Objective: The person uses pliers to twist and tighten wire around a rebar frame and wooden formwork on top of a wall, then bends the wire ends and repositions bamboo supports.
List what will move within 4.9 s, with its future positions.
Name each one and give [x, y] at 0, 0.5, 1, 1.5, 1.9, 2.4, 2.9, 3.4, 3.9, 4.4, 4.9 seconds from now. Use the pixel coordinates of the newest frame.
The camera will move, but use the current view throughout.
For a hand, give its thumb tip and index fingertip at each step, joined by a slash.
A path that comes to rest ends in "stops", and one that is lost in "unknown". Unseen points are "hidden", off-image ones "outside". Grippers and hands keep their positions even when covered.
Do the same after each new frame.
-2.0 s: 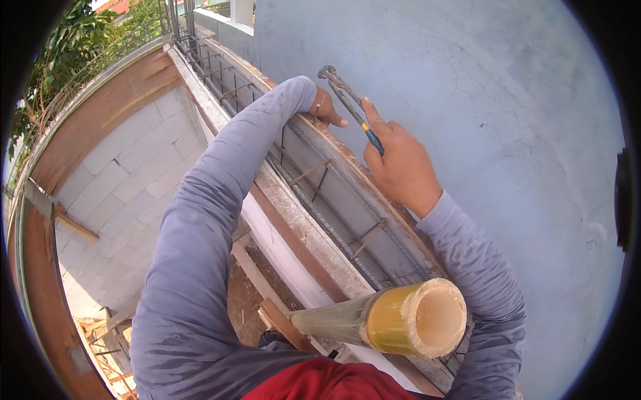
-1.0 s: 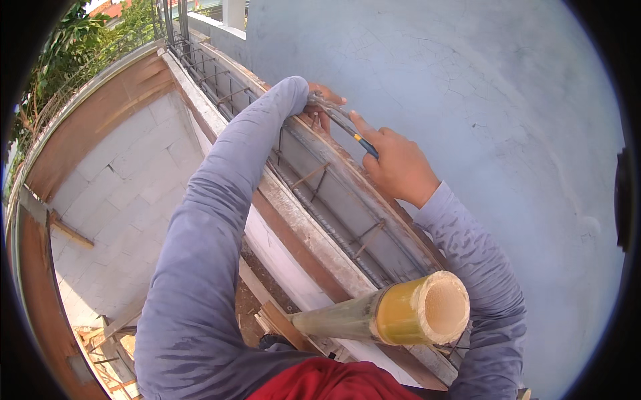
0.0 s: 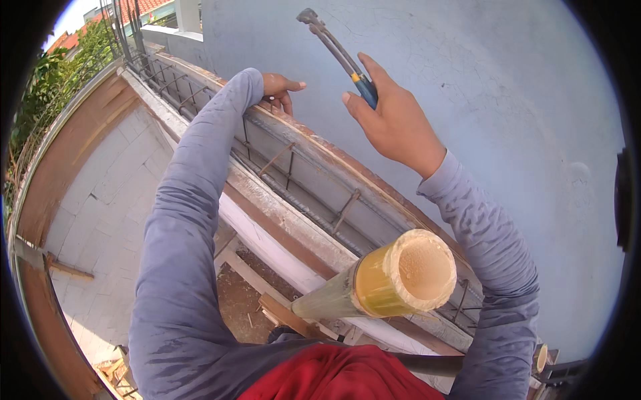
blue-handled pincer pliers: [351, 70] [428, 131] [460, 304] [441, 343] stops
thin piece of tie wire: hidden hidden hidden hidden [405, 113] outside [170, 117] [224, 82] [257, 79] [266, 112] [268, 113]
left hand: [304, 84]/[283, 117] [290, 86]/[265, 112] [290, 82]/[270, 108] [295, 80]/[281, 107] [308, 27]/[320, 36] [150, 2]/[159, 9] [95, 163]/[102, 158] [213, 97]/[211, 87] [215, 90]/[208, 87] [233, 97]/[235, 94] [237, 97]/[236, 94]
right hand: [355, 101]/[353, 73] [373, 86]/[381, 97] [443, 309]/[469, 285] [455, 241]/[455, 242] [429, 83]/[434, 77] [281, 1]/[288, 15] [268, 79]/[273, 90] [235, 79]/[242, 77] [295, 78]/[309, 89] [299, 130]/[294, 131] [300, 134]/[294, 137]

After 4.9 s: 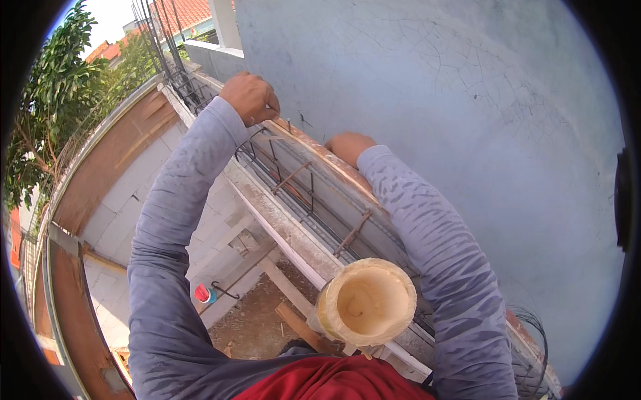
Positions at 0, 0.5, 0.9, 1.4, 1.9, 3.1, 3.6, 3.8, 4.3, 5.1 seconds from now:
thin piece of tie wire: [302, 131] [305, 132] [301, 124] [298, 126] [298, 127] [301, 128] [281, 137] [284, 133] [280, 117] [301, 131]
left hand: [271, 115]/[271, 112] [276, 124]/[279, 122] [279, 115]/[277, 116] [280, 124]/[280, 123] [277, 117]/[279, 117] [284, 128]/[288, 125] [237, 163]/[241, 161] [236, 153]/[236, 149] [246, 94]/[243, 94] [273, 143]/[275, 140]
right hand: [334, 152]/[330, 155] [331, 151]/[326, 151] [310, 139]/[302, 133] [308, 139]/[302, 136] [300, 142]/[296, 141] [315, 149]/[312, 150] [321, 82]/[319, 85] [312, 80]/[312, 86] [310, 141]/[302, 129] [371, 68]/[370, 81]

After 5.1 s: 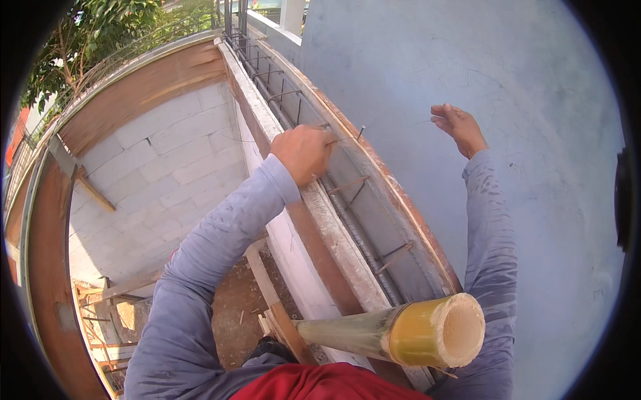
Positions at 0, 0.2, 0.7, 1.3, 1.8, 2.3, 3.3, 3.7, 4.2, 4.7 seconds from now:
thin piece of tie wire: [357, 140] [361, 131] [279, 155] [299, 140] [305, 118] [299, 141] [300, 154] [297, 149] stops
left hand: [331, 142]/[332, 139] [322, 143]/[323, 141] [295, 165]/[297, 152] [278, 151]/[279, 158] [284, 126]/[285, 114] [288, 162]/[297, 125] [287, 153]/[286, 156] [290, 142]/[292, 146] [289, 145]/[293, 142] [287, 147]/[291, 142]
right hand: [437, 106]/[430, 116] [397, 50]/[407, 68] [283, 155]/[291, 152] [312, 130]/[313, 126] [316, 119]/[317, 109] [306, 137]/[315, 131] [323, 142]/[318, 144] [314, 150]/[310, 152] [309, 150]/[308, 149] [307, 151]/[306, 148]

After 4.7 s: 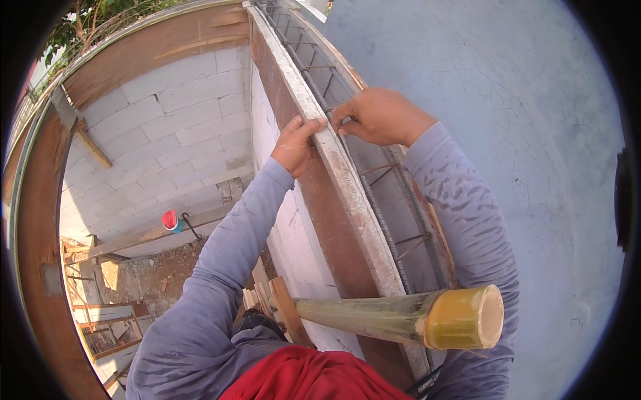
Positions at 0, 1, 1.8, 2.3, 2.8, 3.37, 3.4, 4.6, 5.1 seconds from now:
thin piece of tie wire: [332, 125] [335, 138] [331, 131] [336, 148] [332, 143] [332, 139] [332, 139] [333, 139] [341, 126]
left hand: [320, 120]/[323, 117] [321, 121]/[322, 118] [321, 118]/[324, 117] [326, 162]/[326, 153] [323, 157]/[322, 149] [324, 153]/[310, 144] [325, 154]/[312, 144] [321, 157]/[321, 161] [293, 163]/[292, 176]
right hand: [344, 129]/[342, 126] [350, 137]/[347, 136] [343, 135]/[343, 136] [348, 135]/[352, 134] [344, 131]/[347, 130] [343, 132]/[349, 133] [343, 133]/[349, 135] [350, 135]/[345, 137] [392, 95]/[385, 98]

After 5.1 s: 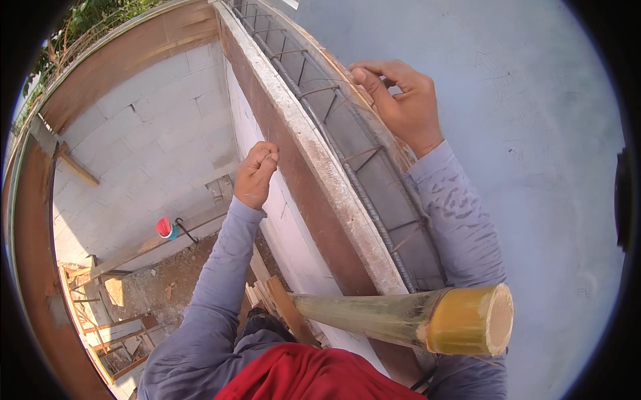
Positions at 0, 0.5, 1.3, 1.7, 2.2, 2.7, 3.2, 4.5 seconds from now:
thin piece of tie wire: [319, 112] [318, 124] [390, 66] [310, 123] [316, 129] [384, 97] [373, 97] [370, 93]
left hand: [273, 157]/[274, 171] [246, 126]/[251, 150] [255, 137]/[265, 147] [296, 149]/[285, 131] [286, 130]/[278, 108] [351, 103]/[346, 100] [369, 104]/[356, 102] [378, 65]/[365, 86]
right hand: [369, 72]/[363, 76] [346, 111]/[358, 69] [388, 71]/[379, 70] [338, 93]/[337, 71] [323, 124]/[326, 120] [401, 73]/[395, 80] [386, 88]/[379, 93] [451, 145]/[460, 149]

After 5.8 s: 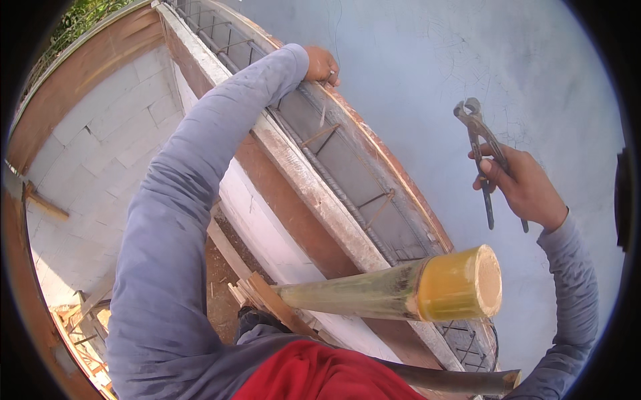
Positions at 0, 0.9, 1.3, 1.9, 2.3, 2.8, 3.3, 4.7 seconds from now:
blue-handled pincer pliers: [489, 160] [372, 51] [379, 63] [391, 71] [375, 56] [385, 87] [383, 44] [383, 61]
left hand: [341, 86]/[328, 86] [333, 72]/[329, 75] [337, 71]/[324, 74] [341, 73]/[327, 78] [335, 72]/[329, 77] [339, 73]/[326, 76] [339, 72]/[330, 73] [332, 74]/[332, 72]
right hand: [482, 161]/[481, 169] [361, 52]/[365, 49] [364, 61]/[371, 64] [382, 70]/[384, 67] [367, 54]/[374, 50] [381, 80]/[385, 82] [368, 45]/[370, 43] [370, 58]/[367, 52]

